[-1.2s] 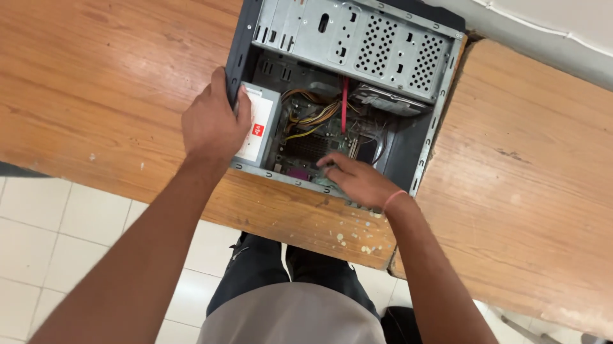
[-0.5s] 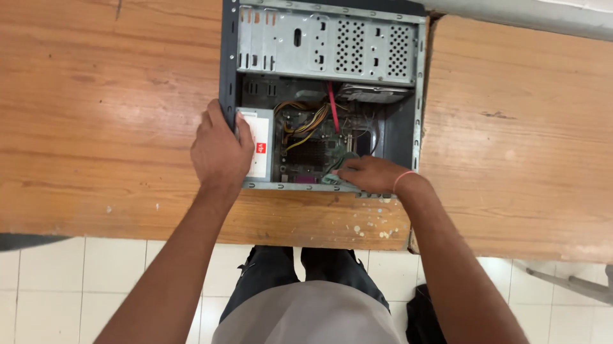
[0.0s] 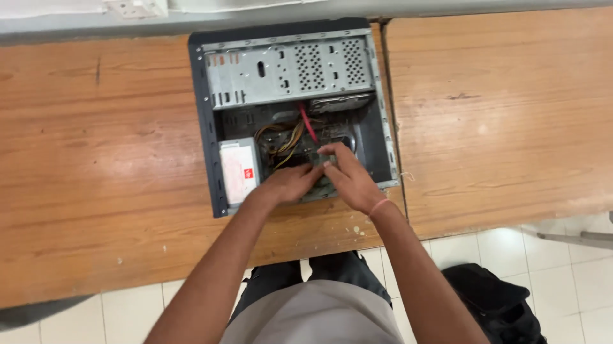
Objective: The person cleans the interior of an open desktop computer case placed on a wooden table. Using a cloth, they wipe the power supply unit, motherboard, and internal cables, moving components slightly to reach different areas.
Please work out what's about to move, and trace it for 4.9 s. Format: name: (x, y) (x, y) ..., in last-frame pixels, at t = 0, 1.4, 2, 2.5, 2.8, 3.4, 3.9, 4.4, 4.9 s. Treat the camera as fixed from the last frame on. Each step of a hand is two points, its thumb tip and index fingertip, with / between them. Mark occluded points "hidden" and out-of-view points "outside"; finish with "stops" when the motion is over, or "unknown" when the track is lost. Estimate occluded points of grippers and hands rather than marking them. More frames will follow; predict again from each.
grey-green cleaning cloth: (321, 175) (373, 153) (368, 128) (368, 131) (371, 136) (368, 154) (364, 156) (359, 136) (362, 152)
left hand: (323, 161)/(312, 168) (376, 166)/(380, 162) (370, 125)/(361, 119) (376, 139)/(357, 122) (379, 140)/(366, 121) (373, 157)/(368, 150) (367, 149)/(366, 154) (365, 133)/(361, 128) (369, 157)/(366, 156)
right hand: (323, 168)/(320, 156) (408, 134)/(397, 143) (406, 140)/(397, 147) (406, 146)/(397, 157) (406, 147)/(397, 158) (403, 147)/(394, 157) (400, 147)/(390, 157) (398, 151)/(388, 160) (396, 151)/(387, 160)

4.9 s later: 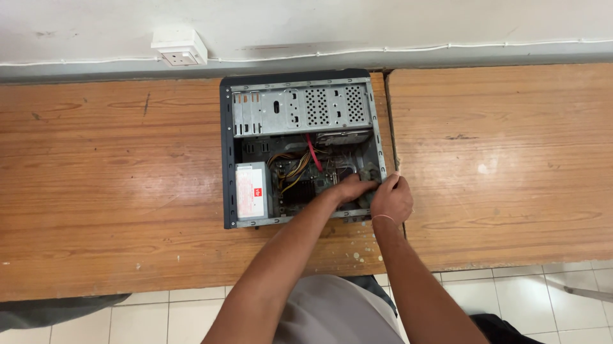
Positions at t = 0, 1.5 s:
grey-green cleaning cloth: (371, 179) (363, 156)
left hand: (377, 183)/(375, 183) (370, 160)/(364, 148)

